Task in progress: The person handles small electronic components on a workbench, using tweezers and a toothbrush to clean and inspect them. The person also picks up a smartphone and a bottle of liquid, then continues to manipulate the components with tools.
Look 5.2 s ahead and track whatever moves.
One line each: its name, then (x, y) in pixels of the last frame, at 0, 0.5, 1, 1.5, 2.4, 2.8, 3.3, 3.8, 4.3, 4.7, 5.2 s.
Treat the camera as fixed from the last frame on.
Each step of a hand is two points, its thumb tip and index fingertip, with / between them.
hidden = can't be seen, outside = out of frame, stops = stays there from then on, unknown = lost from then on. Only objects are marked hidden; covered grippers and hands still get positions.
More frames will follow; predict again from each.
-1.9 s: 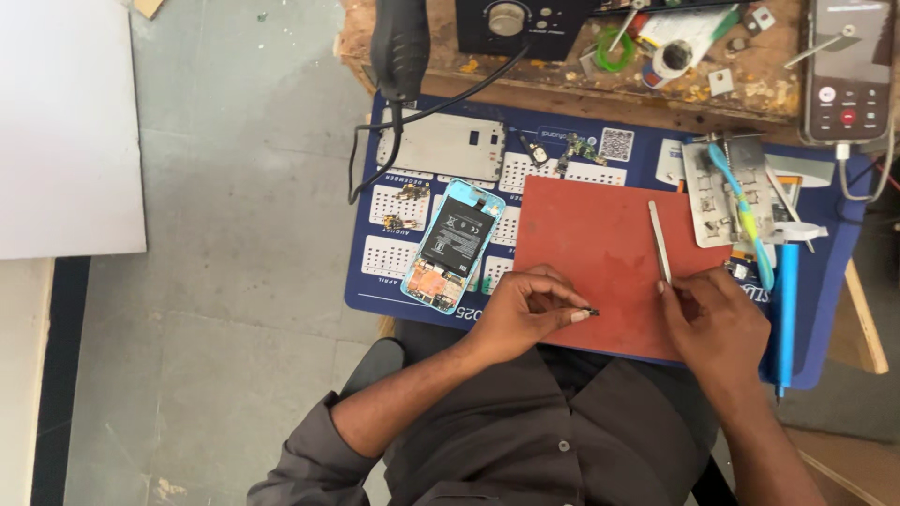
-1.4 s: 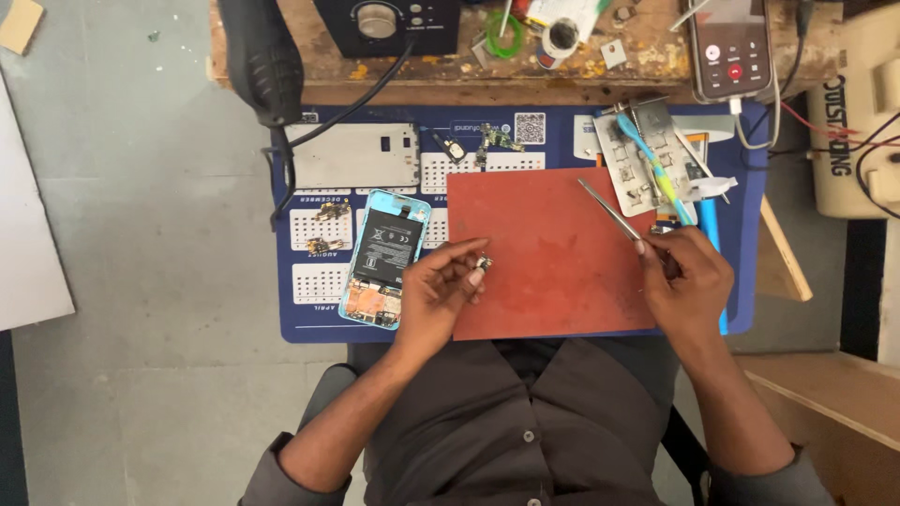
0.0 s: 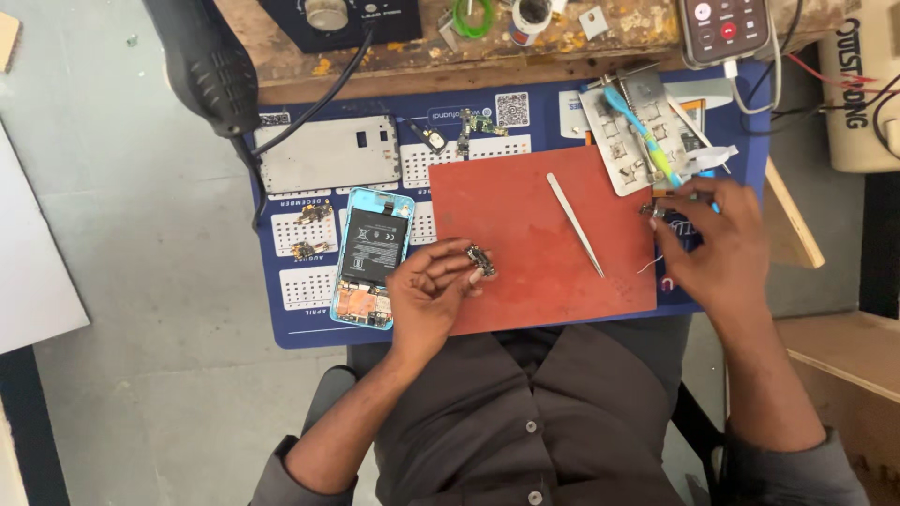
small dark circuit board: (480, 260) (495, 274) (496, 281) (493, 288) (492, 291) (492, 293) (492, 292) (498, 289) (498, 288) (499, 291) (491, 294)
small circuit board with white label: (655, 211) (533, 271) (516, 279) (503, 286) (502, 289) (501, 290) (504, 289) (542, 255) (532, 266) (523, 278) (501, 292)
left hand: (472, 272)/(466, 243) (485, 283)/(474, 266) (487, 288)/(475, 276) (489, 292)/(479, 280) (486, 293)/(489, 275) (480, 291)/(488, 279) stops
right hand: (656, 223)/(662, 204) (536, 283)/(535, 258) (520, 288)/(518, 263) (507, 296)/(501, 272) (505, 301)/(500, 275) (506, 304)/(502, 276) (517, 298)/(516, 270) (555, 264)/(560, 235) (543, 279)/(547, 248) (534, 288)/(537, 257) (512, 303)/(511, 276)

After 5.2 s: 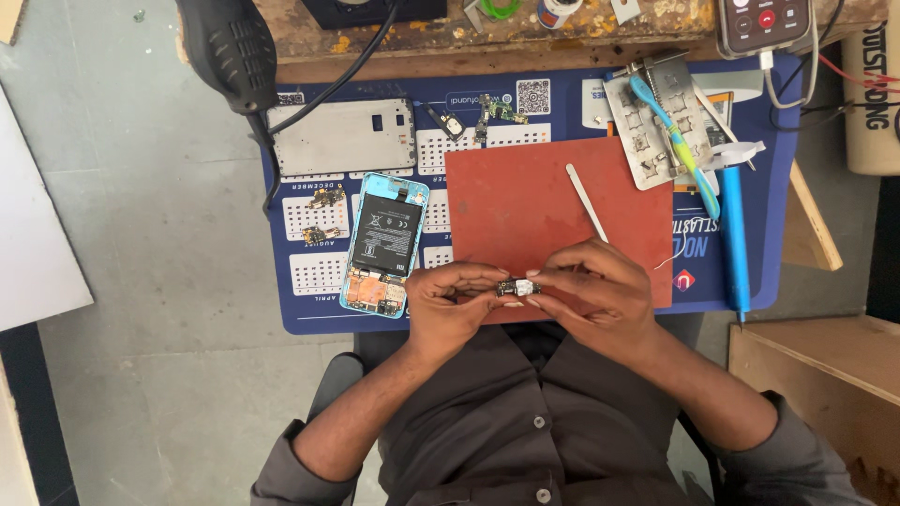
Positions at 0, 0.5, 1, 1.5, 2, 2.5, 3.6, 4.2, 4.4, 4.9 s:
small circuit board with white label: (523, 287) (523, 288) (557, 238) (557, 232) (554, 260) (525, 289) (523, 291) (604, 241) (602, 243) (566, 263)
right hand: (531, 298)/(533, 271) (532, 298)/(533, 272) (567, 249)/(571, 223) (566, 243)/(568, 218) (562, 270)/(567, 243) (534, 298)/(535, 271) (532, 299)/(539, 275) (613, 248)/(627, 223) (612, 249)/(627, 223) (577, 271)/(589, 242)

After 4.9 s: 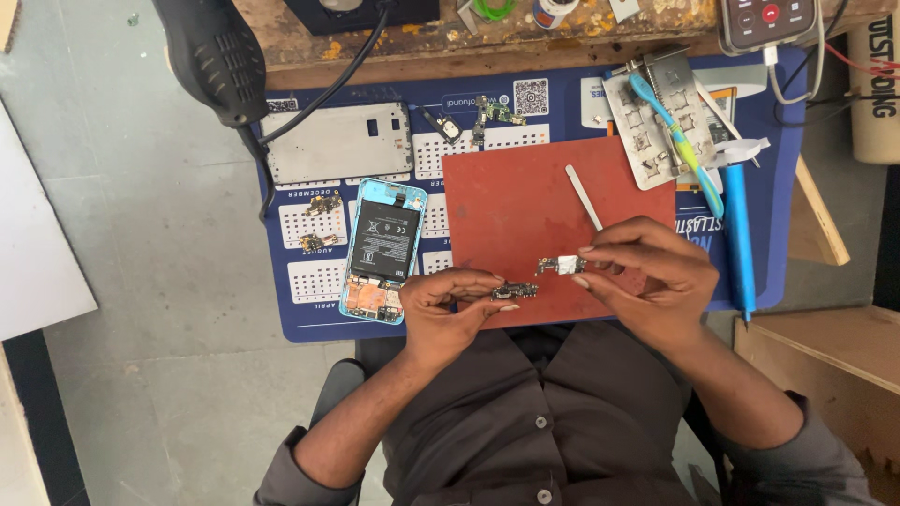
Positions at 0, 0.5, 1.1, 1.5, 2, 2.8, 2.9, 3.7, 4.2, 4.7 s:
small dark circuit board: (515, 291) (514, 290) (513, 290) (511, 291) (509, 286) (496, 231) (498, 235) (507, 253) (502, 253) (512, 260)
small circuit board with white label: (564, 264) (557, 269) (547, 235) (547, 212) (551, 214) (556, 215) (554, 219) (572, 224) (575, 217) (575, 217)
blue and green toothbrush: (679, 142) (679, 142) (679, 142) (679, 142) (679, 142) (679, 142) (679, 142) (679, 142) (697, 141) (576, 269)
left hand: (497, 295)/(497, 281) (493, 294)/(496, 282) (491, 294)/(494, 281) (492, 296)/(493, 282) (488, 280)/(493, 282) (485, 256)/(490, 243) (485, 256)/(487, 240) (492, 256)/(494, 242) (498, 261)/(507, 251) (497, 269)/(520, 253)
right hand: (576, 273)/(587, 243) (572, 280)/(581, 249) (566, 245)/(568, 221) (566, 224)/(568, 202) (567, 222)/(569, 211) (578, 226)/(575, 210) (574, 231)/(573, 212) (585, 223)/(583, 211) (684, 147)/(689, 131) (559, 271)/(554, 259)

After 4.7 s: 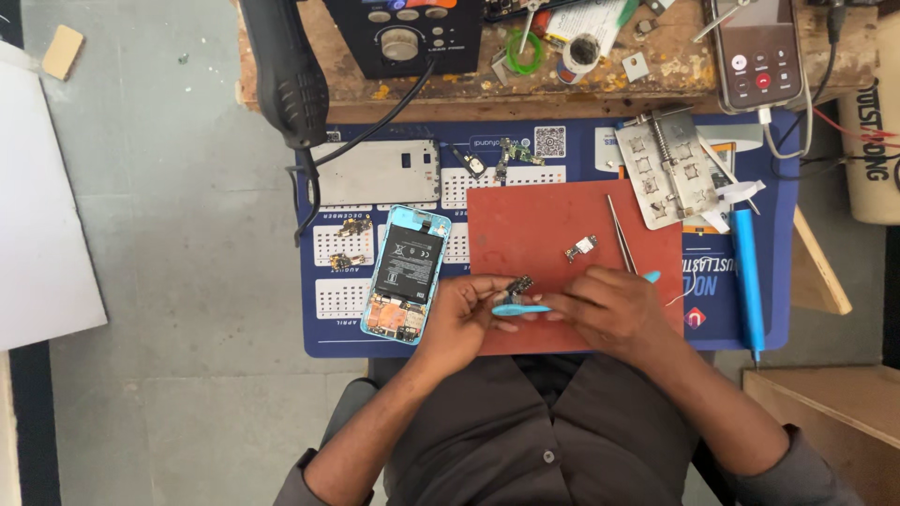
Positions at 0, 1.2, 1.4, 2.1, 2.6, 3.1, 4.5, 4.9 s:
small dark circuit board: (517, 288) (516, 304) (517, 307) (505, 312) (504, 300) (492, 313) (514, 338) hidden
blue and green toothbrush: (577, 295) (590, 292) (578, 303) (599, 292) (614, 284) (619, 279) (574, 312) (577, 314)
left hand: (504, 296)/(525, 282) (497, 307)/(523, 300) (496, 308)/(522, 302) (499, 311)/(523, 306) (490, 297)/(514, 287) (506, 311)/(499, 303) (500, 284)/(544, 351) (513, 295)/(536, 355)
right hand: (562, 299)/(557, 288) (558, 306)/(570, 299) (554, 311)/(565, 302) (559, 311)/(576, 302) (600, 283)/(575, 273) (604, 275)/(582, 264) (553, 338)/(530, 325) (546, 337)/(533, 325)

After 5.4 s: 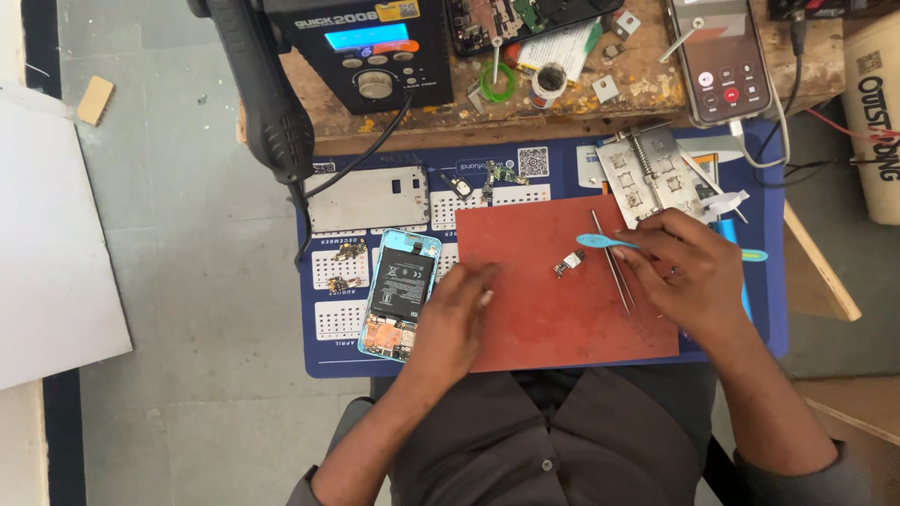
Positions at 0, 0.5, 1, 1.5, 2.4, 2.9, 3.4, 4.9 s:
metal tweezers: (612, 261) (612, 261) (612, 261) (612, 261) (607, 242) (638, 271) (616, 275) (595, 300)
small circuit board with white label: (570, 263) (570, 257) (580, 271) (553, 321) (523, 311) (523, 313) (528, 318) (511, 314)
blue and green toothbrush: (671, 249) (624, 260) (641, 276) (637, 312) (661, 236) stops
left hand: (486, 295)/(499, 268) (517, 303)/(526, 282) (532, 301)/(524, 260) (539, 330)/(544, 308) (516, 320)/(510, 306) (514, 323)/(510, 310) (517, 327)/(516, 320) (522, 321)/(517, 302)
right hand: (617, 247)/(620, 232) (595, 270)/(571, 249) (600, 277)/(580, 261) (581, 313)/(573, 281) (609, 265)/(616, 257) (619, 286)/(634, 259) (602, 286)/(614, 265) (579, 309)/(580, 297)

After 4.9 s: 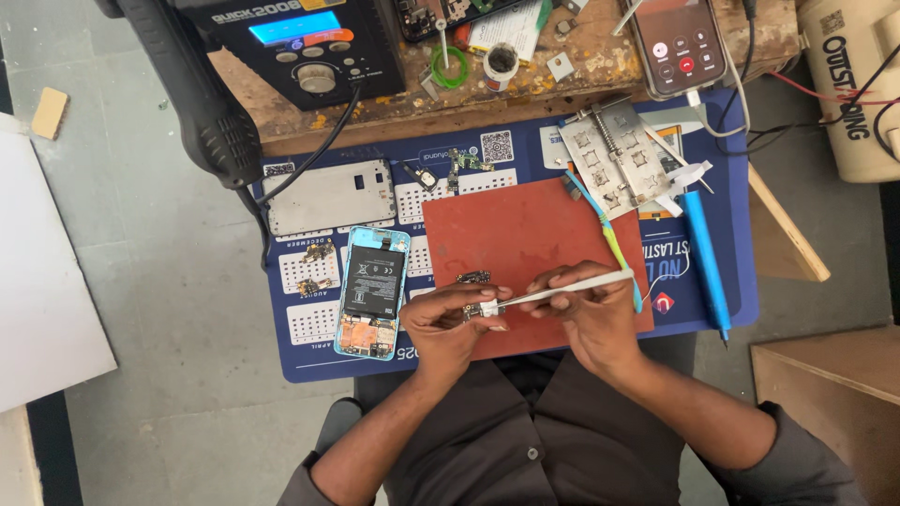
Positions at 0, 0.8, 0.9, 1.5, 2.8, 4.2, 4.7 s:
metal tweezers: (567, 288) (578, 303) (574, 313) (584, 306) (593, 300) (571, 293) (568, 282)
left hand: (499, 313)/(492, 294) (501, 317)/(493, 296) (501, 315)/(493, 296) (504, 313)/(499, 296) (504, 313)/(493, 279) (503, 312)/(508, 287) (505, 306)/(509, 286)
right hand: (556, 297)/(556, 284) (548, 312)/(560, 300) (541, 315)/(554, 306) (551, 308)/(562, 306) (560, 304)/(566, 299) (559, 302)/(560, 293) (550, 295)/(551, 286)

